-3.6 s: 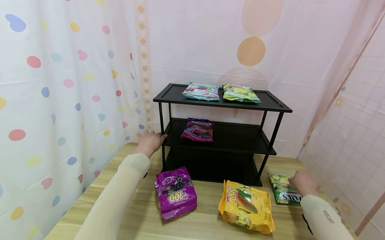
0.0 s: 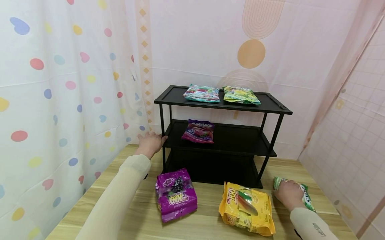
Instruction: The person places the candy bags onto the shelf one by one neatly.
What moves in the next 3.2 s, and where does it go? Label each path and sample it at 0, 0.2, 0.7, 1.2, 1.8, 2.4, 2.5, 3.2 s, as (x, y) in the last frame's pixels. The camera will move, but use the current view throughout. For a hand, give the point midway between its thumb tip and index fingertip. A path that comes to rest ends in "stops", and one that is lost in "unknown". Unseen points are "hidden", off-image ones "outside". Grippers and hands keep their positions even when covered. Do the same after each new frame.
green Fox's candy bag: (302, 191) (302, 191) (299, 187) (289, 183) (289, 182) (289, 183) stops
right hand: (270, 189) (270, 189) (270, 189) (271, 189) (278, 190) (280, 190) (282, 188) (287, 184)

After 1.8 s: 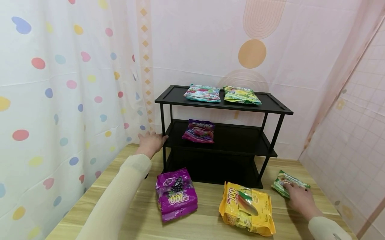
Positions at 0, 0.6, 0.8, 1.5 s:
right hand: (278, 190) (280, 190) (283, 189) (287, 184)

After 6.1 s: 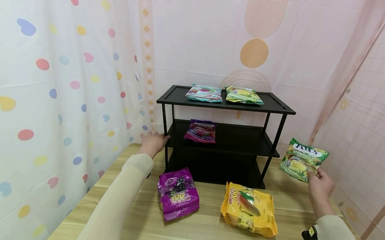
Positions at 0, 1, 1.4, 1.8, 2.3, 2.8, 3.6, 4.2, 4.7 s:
green Fox's candy bag: (303, 161) (308, 148) (300, 146) (287, 146) (274, 145) (261, 144) (245, 141) (243, 144) (241, 143)
right hand: (298, 169) (305, 155) (297, 154) (284, 155) (273, 152) (261, 148) (248, 140) (247, 139) (236, 145)

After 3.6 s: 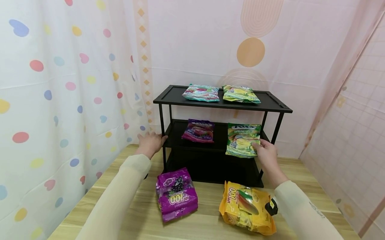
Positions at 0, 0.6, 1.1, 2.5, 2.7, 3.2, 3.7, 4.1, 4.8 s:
right hand: (246, 139) (244, 138) (233, 144) (229, 152) (227, 152) stops

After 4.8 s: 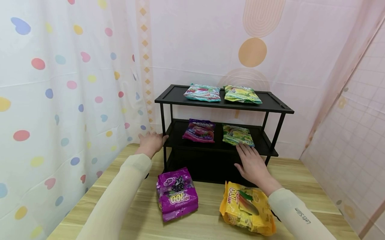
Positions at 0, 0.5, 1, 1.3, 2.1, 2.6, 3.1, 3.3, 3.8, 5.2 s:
yellow mango candy bag: (248, 207) (248, 207) (248, 207) (248, 207) (248, 207) (248, 208) (248, 208) (248, 208) (248, 208) (232, 199)
right hand: (226, 154) (227, 156) (225, 163) (227, 171) (237, 184) (239, 190) (240, 192) (240, 191) (240, 194) (230, 185)

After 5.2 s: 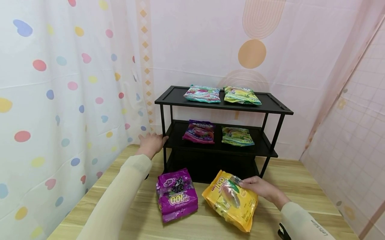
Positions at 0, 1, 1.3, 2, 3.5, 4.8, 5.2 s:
yellow mango candy bag: (232, 200) (235, 178) (236, 175) (236, 176) (237, 173) stops
right hand: (229, 185) (238, 171) (241, 173) (240, 172) (229, 186) stops

